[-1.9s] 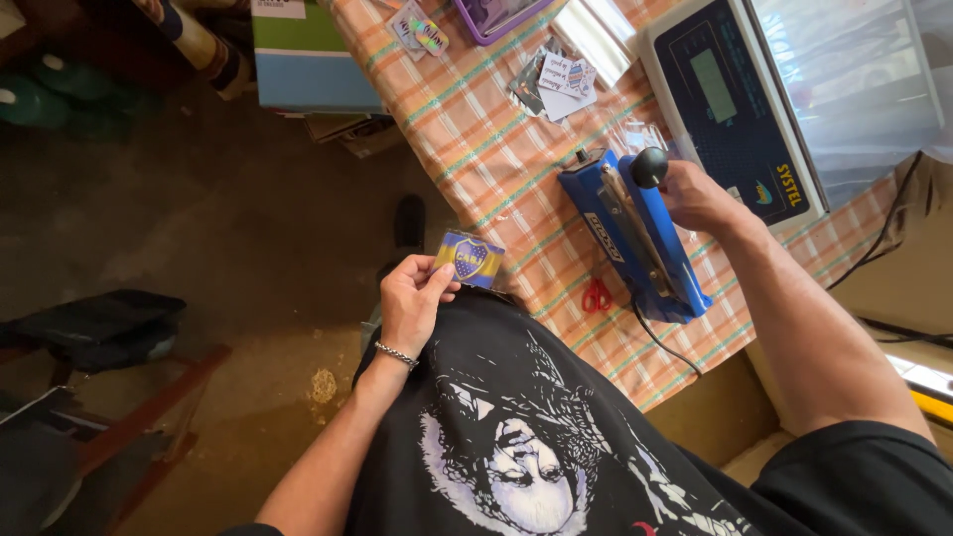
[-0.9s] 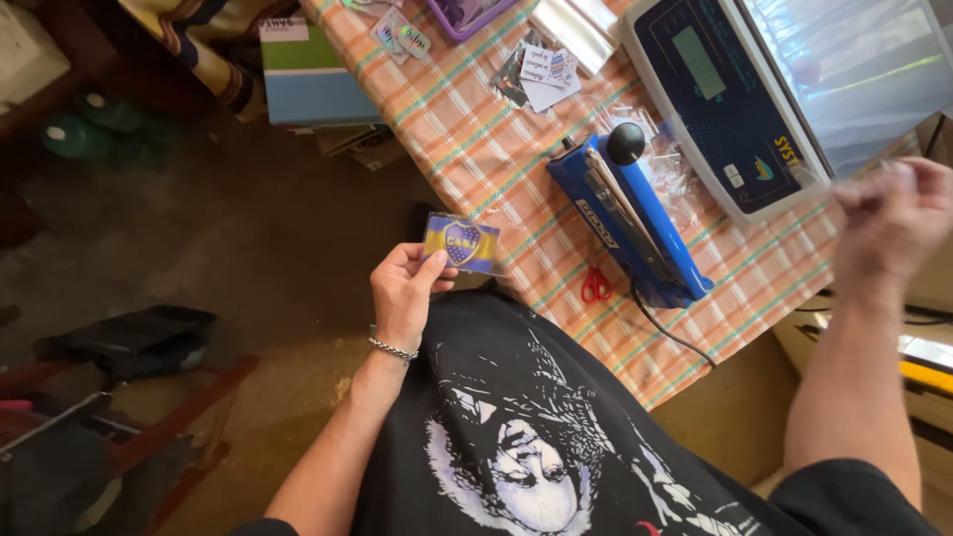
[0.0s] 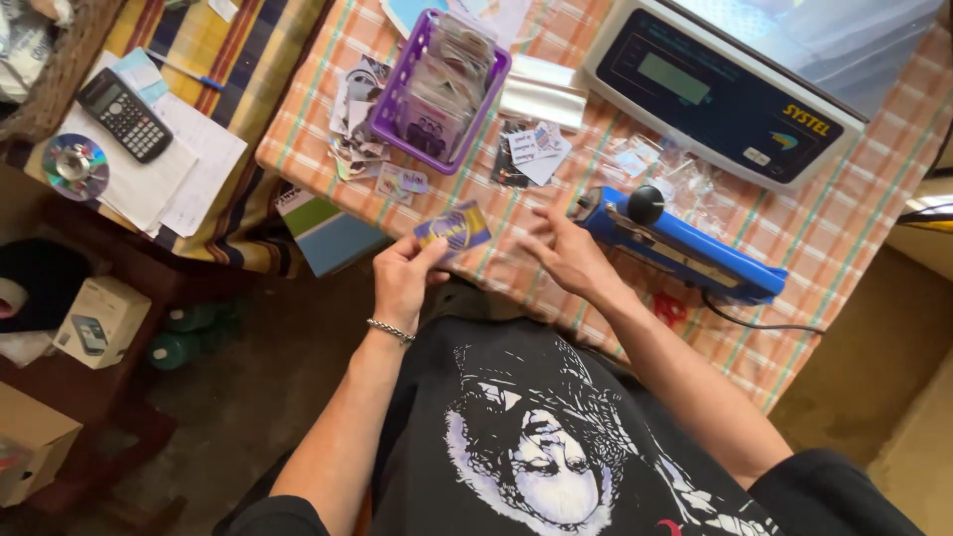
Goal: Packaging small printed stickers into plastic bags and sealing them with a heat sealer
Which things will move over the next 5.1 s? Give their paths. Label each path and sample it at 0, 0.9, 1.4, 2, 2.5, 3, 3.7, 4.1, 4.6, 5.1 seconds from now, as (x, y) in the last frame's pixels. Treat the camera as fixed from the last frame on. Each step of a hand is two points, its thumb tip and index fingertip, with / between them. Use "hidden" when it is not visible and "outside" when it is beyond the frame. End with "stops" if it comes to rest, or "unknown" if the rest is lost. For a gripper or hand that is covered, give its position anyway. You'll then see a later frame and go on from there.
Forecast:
blue and yellow crest sticker in plastic bag: (454, 231) (538, 268) (568, 244) (645, 252) (644, 256) (647, 258) (654, 282) (570, 355) (555, 355) (547, 356)
left hand: (446, 244)/(444, 246) (535, 278)/(534, 283) (571, 266)/(568, 260) (642, 272)/(642, 271) (642, 273)/(642, 270) (644, 275)/(643, 273) (656, 307)/(655, 309) (577, 381)/(575, 376) (564, 382)/(563, 384) (559, 381)/(558, 384)
right hand: (521, 239)/(531, 224) (595, 294)/(584, 269) (642, 228)/(640, 227) (611, 232)/(618, 225) (601, 222)/(608, 220) (595, 219)/(612, 218) (597, 221)/(613, 219) (624, 238)/(607, 197) (667, 249)/(660, 253) (708, 227)/(707, 229)

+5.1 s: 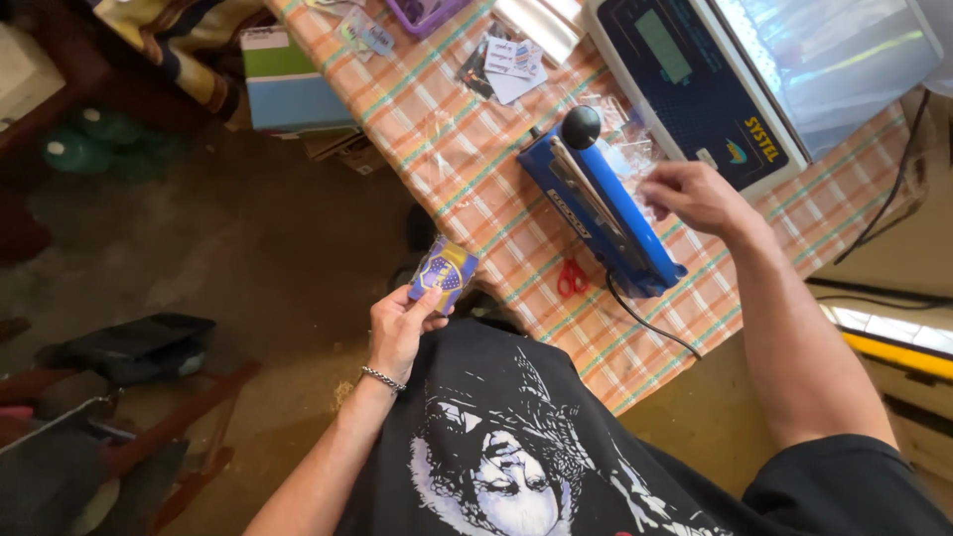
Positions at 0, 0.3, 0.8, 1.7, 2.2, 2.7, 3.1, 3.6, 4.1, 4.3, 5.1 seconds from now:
blue and yellow crest sticker in plastic bag: (444, 274) (454, 252) (411, 128) outside outside outside outside outside outside outside outside
white sticker with black lettering: (512, 58) (512, 58) (512, 58) (512, 58) (512, 58) (512, 58) (518, 73) (404, 98) (457, 107) (453, 100) (453, 100)
left hand: (440, 289)/(438, 295) (448, 260)/(445, 268) (400, 135)/(394, 134) outside outside (475, 72)/(489, 52) (495, 80)/(505, 64) (400, 107)/(392, 113) (437, 87)/(429, 72) outside outside
right hand: (638, 196)/(638, 201) (604, 190)/(610, 193) (603, 180)/(600, 174) (661, 140)/(687, 110) (699, 153)/(736, 140) (488, 226)/(479, 233) (482, 215)/(488, 212) (422, 163)/(432, 165) (476, 194)/(500, 181) (469, 156)/(484, 147) (429, 2)/outside

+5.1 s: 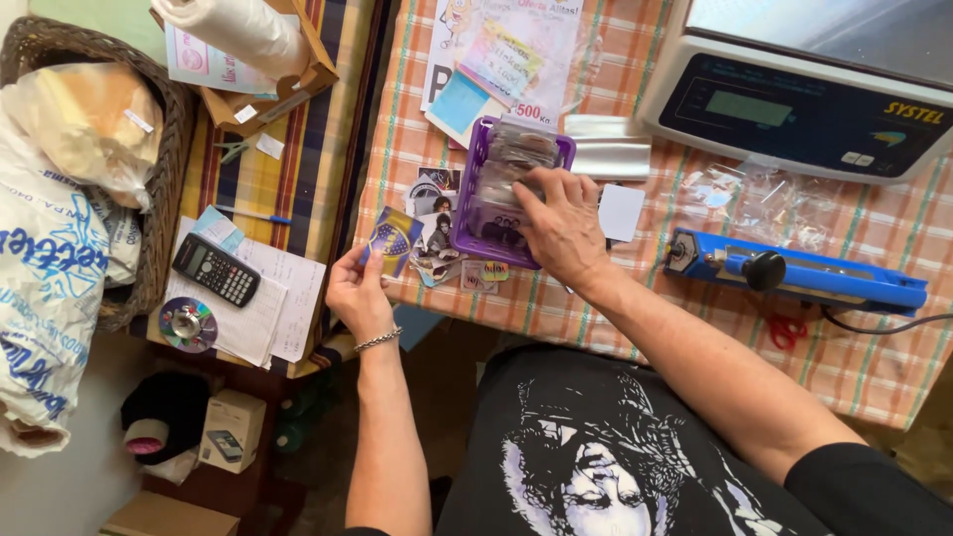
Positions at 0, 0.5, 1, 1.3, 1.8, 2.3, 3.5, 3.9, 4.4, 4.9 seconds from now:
blue and yellow crest sticker in plastic bag: (392, 241) (404, 172) (471, 173) (472, 176) (472, 178) (468, 178) (501, 187) hidden hidden hidden
left hand: (379, 249)/(361, 246) (391, 185)/(381, 182) (452, 175)/(449, 178) (456, 174)/(454, 177) (455, 184)/(450, 187) (450, 187)/(446, 190) (487, 189)/(491, 182) (493, 267)/(491, 189) (432, 214)/(404, 187) (417, 231)/(394, 219)
right hand: (526, 229)/(517, 187) (520, 239)/(516, 223) (525, 246)/(518, 219) (514, 245)/(510, 228) (500, 239)/(507, 228) (509, 228)/(498, 214) (530, 213)/(530, 185) (577, 204)/(561, 191) (668, 337)/(658, 328) (695, 366)/(688, 358)

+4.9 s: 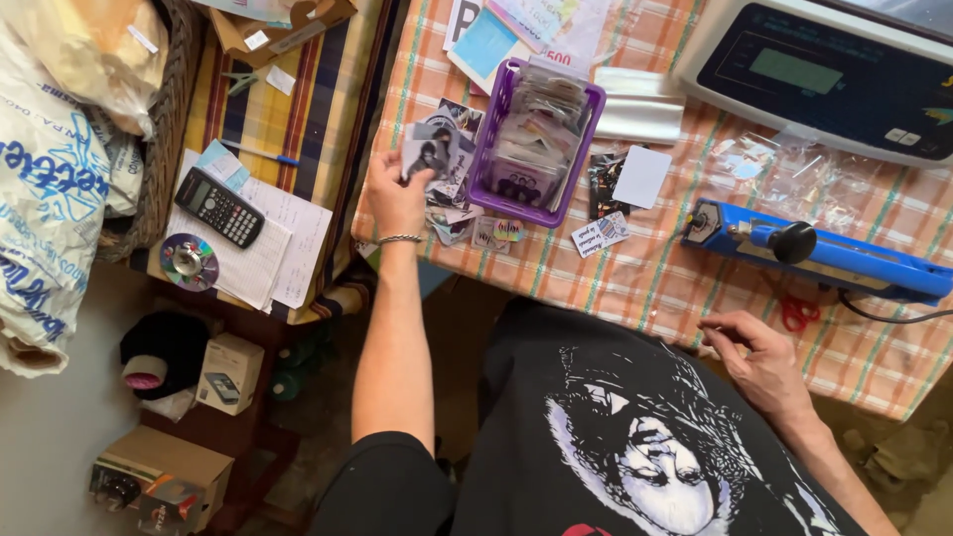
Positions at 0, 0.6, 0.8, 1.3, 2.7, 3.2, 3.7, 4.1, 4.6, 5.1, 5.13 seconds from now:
bagged gray portrait sticker: (426, 153) (397, 163) (392, 160) (426, 163) (487, 179) hidden hidden hidden hidden hidden hidden
bagged dark-haired portrait sticker: (447, 131) (447, 131) (447, 131) (447, 131) hidden (438, 150) (467, 160) hidden hidden hidden hidden
left hand: (432, 175)/(408, 160) (405, 179)/(406, 194) (402, 179)/(405, 194) (431, 184)/(405, 163) (487, 163)/(484, 177) (452, 179)/(424, 148) (456, 164)/(455, 161) (421, 141)/(385, 103) (456, 185)/(409, 132) (453, 181)/(426, 166) (449, 180)/(423, 166)
right hand: (707, 335)/(701, 326) (698, 340)/(691, 329) (694, 340)/(688, 329) (687, 338)/(682, 327) (675, 338)/(667, 323) (677, 341)/(669, 325) (673, 338)/(665, 323) (683, 340)/(677, 329) stops

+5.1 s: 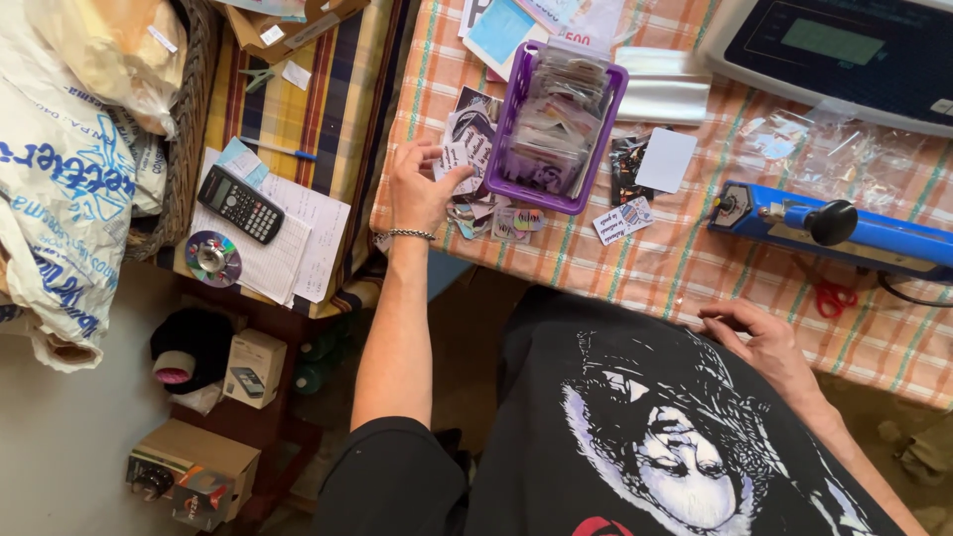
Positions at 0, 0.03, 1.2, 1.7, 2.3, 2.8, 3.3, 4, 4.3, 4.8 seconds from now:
white sticker with black lettering: (622, 220) (622, 220) (622, 220) (622, 220) (635, 209) (644, 201) (654, 192) (700, 274) (683, 268) (684, 263)
plain white rectangular sticker: (666, 159) (666, 159) (666, 159) (666, 159) (666, 159) (684, 139) (680, 176) hidden hidden hidden
black patterned stickers: (625, 171) (625, 171) (625, 171) (625, 171) (625, 171) (625, 171) (625, 171) (645, 211) (633, 225) (667, 259)
left hand: (471, 170)/(443, 156) (467, 169)/(440, 155) (665, 298)/(687, 246) (727, 300)/(706, 294) (672, 242)/(663, 228) (678, 169)/(682, 165) (643, 189)/(640, 168) (628, 233)/(614, 208) (610, 234)/(606, 239) (648, 265)/(624, 242)
right hand: (711, 329)/(701, 313) (711, 329)/(702, 314) (741, 344)/(740, 326) (818, 349)/(809, 323) (783, 297)/(786, 281) (799, 350)/(808, 331) (779, 302)/(771, 281) (718, 287)/(721, 295) (702, 281)/(703, 289) (670, 278)/(672, 263)

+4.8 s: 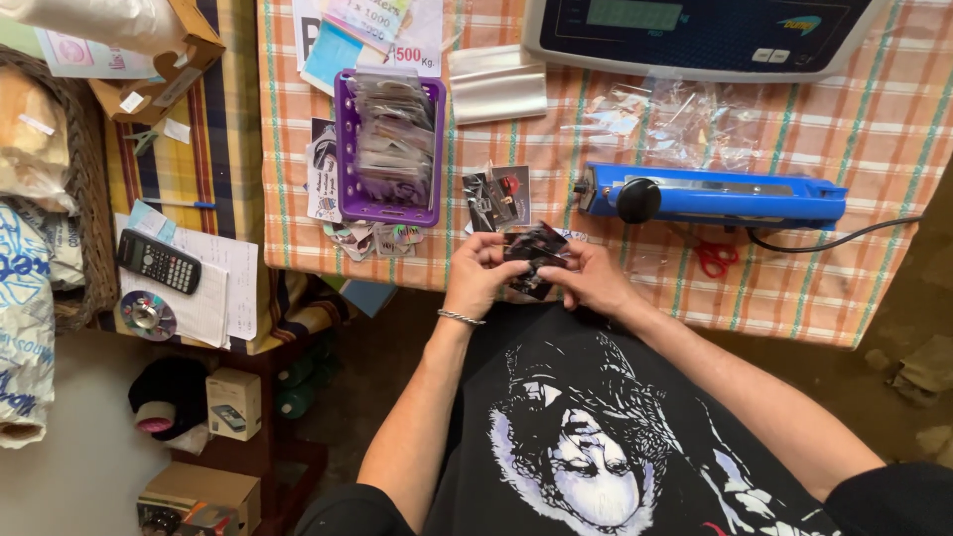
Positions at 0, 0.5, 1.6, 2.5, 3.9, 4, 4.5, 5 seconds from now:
black patterned stickers: (535, 256) (541, 255) (523, 277) stops
narrow sticker with white backing: (478, 199) (477, 187) (484, 258) (477, 211) stops
left hand: (525, 263)/(504, 243) (501, 228)/(495, 209) (456, 261)/(456, 264) (508, 267)/(494, 247) (469, 248)/(462, 226) (501, 260)/(472, 228) (483, 255)/(474, 237) (503, 264)/(502, 262)
right hand: (545, 273)/(550, 256) (563, 279)/(584, 297) (508, 230)/(513, 230) (514, 249)/(526, 244) (527, 247)/(533, 234) (534, 239)/(541, 225) (522, 232)/(517, 229) (525, 235)/(521, 232)

